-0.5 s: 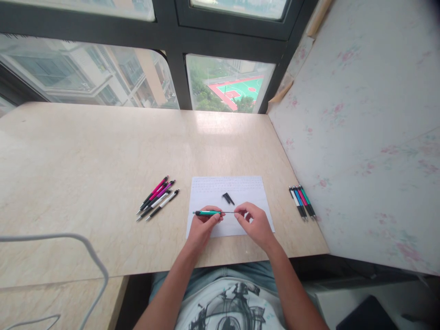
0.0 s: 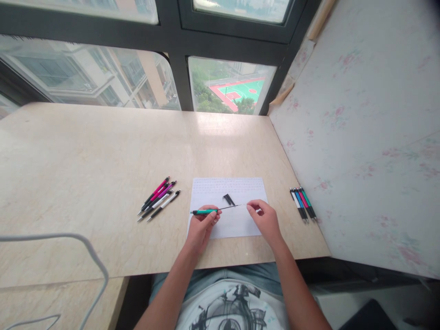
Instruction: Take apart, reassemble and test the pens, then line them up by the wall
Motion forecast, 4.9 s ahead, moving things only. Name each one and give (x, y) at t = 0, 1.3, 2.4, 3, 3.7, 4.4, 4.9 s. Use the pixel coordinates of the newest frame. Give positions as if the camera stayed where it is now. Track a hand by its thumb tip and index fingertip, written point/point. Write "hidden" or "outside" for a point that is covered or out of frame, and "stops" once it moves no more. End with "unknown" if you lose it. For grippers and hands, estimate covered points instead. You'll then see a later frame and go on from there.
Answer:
green pen barrel: (204, 212) (207, 210) (218, 212) (207, 210) (208, 211) (218, 215) (218, 214)
thin ink refill: (234, 206) (246, 204) (235, 203) stops
left hand: (217, 213)/(216, 210) (218, 214)/(218, 210) (226, 218)/(224, 214) (216, 216)/(215, 213) (219, 217)/(217, 212) (227, 220)/(225, 214) (219, 214)/(215, 207)
right hand: (250, 208)/(247, 208) (252, 210)/(249, 210) (229, 214)/(227, 216) (242, 202)/(241, 208) (231, 211)/(227, 210) (230, 216)/(228, 215) (225, 227)/(221, 221)

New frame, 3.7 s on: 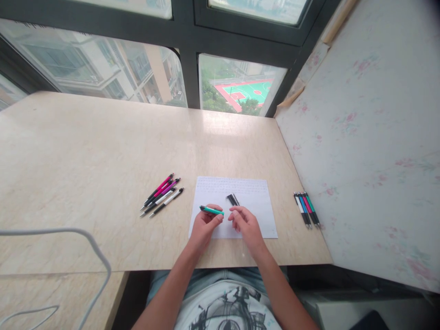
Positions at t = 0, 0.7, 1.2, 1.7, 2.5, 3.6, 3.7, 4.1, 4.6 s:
green pen barrel: (212, 211) (222, 215) (222, 214) (248, 202) (244, 201) stops
left hand: (223, 217)/(220, 212) (230, 220)/(229, 214) (223, 214)/(218, 206) (221, 218)/(221, 209) (223, 220)/(226, 217) (233, 227)/(237, 228) stops
right hand: (235, 212)/(230, 211) (234, 217)/(232, 216) (228, 227)/(224, 221) (251, 211)/(249, 208) (258, 212)/(254, 212) (259, 206)/(253, 207) (259, 207)/(254, 207) (266, 208)/(262, 208) (248, 207)/(248, 208)

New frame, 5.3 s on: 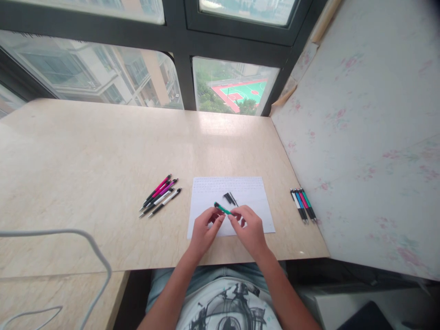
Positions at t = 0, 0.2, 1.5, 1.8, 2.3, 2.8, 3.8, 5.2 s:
green pen barrel: (223, 209) (219, 212) (208, 206) (207, 206) (208, 207) stops
thin ink refill: (234, 200) (234, 200) (240, 212) (243, 205) (236, 209) (236, 207) (232, 205) (222, 201)
left hand: (223, 218)/(225, 213) (223, 216)/(224, 213) (212, 209)/(213, 206) (211, 209)/(213, 207) (212, 210)/(214, 207) stops
right hand: (233, 216)/(231, 216) (229, 219)/(225, 216) (251, 217)/(249, 218) (254, 212)/(251, 212) (241, 209)/(239, 211) (240, 201)/(237, 195) (241, 210)/(241, 213) (241, 198)/(240, 198)

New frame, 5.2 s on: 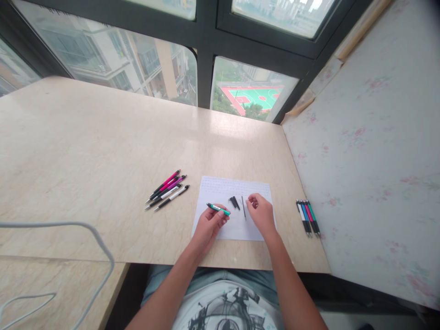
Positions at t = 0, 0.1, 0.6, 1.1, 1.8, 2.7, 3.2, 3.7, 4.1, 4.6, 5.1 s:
thin ink refill: (244, 208) (244, 208) (244, 208) (244, 208) (244, 208) (244, 208) (247, 205) (250, 203) (254, 212) (255, 214) (252, 218)
right hand: (248, 201)/(248, 202) (244, 207)/(244, 207) (232, 217)/(232, 217) (231, 218)/(232, 221) (238, 219)/(237, 223) (247, 220)/(249, 215) (251, 215)/(250, 211) (256, 213)/(254, 210) (258, 219)/(254, 221) (255, 218)/(251, 220) (247, 218)/(243, 216)

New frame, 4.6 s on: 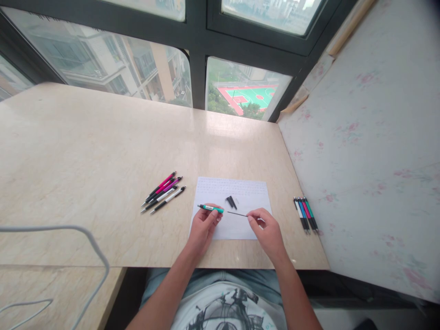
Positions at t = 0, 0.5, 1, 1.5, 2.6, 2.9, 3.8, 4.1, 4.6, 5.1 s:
black pen front tube: (233, 202) (233, 202) (233, 202) (233, 202) (233, 202) (233, 202) (233, 202) (233, 202) (234, 201) (247, 215)
thin ink refill: (240, 214) (236, 218) (234, 220) (226, 216) (229, 213) (236, 213) (242, 216) (238, 214) stops
right hand: (250, 217)/(247, 219) (243, 218)/(239, 216) (240, 216)/(235, 215) (238, 222)/(235, 218) (249, 214)/(248, 212) (251, 218)/(249, 218) (243, 219)/(238, 218) (241, 220)/(238, 210) (238, 207)/(236, 206) (255, 217)/(252, 215)

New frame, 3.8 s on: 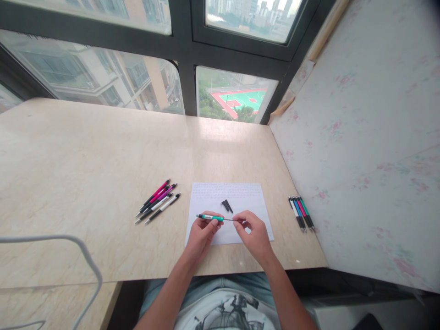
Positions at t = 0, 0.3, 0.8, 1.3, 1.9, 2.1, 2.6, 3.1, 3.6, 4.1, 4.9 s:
black pen front tube: (229, 206) (229, 206) (229, 205) (243, 218) (243, 219) (238, 219) (231, 219) (233, 223) stops
right hand: (238, 223)/(233, 222) (237, 224)/(233, 214) (234, 211)/(232, 210) (250, 220)/(247, 218) (251, 222)/(248, 221) (246, 222)/(243, 220) (237, 221)/(235, 220) (240, 218)/(238, 234) (239, 219)/(237, 235) (241, 219)/(235, 232) (239, 222)/(236, 236)

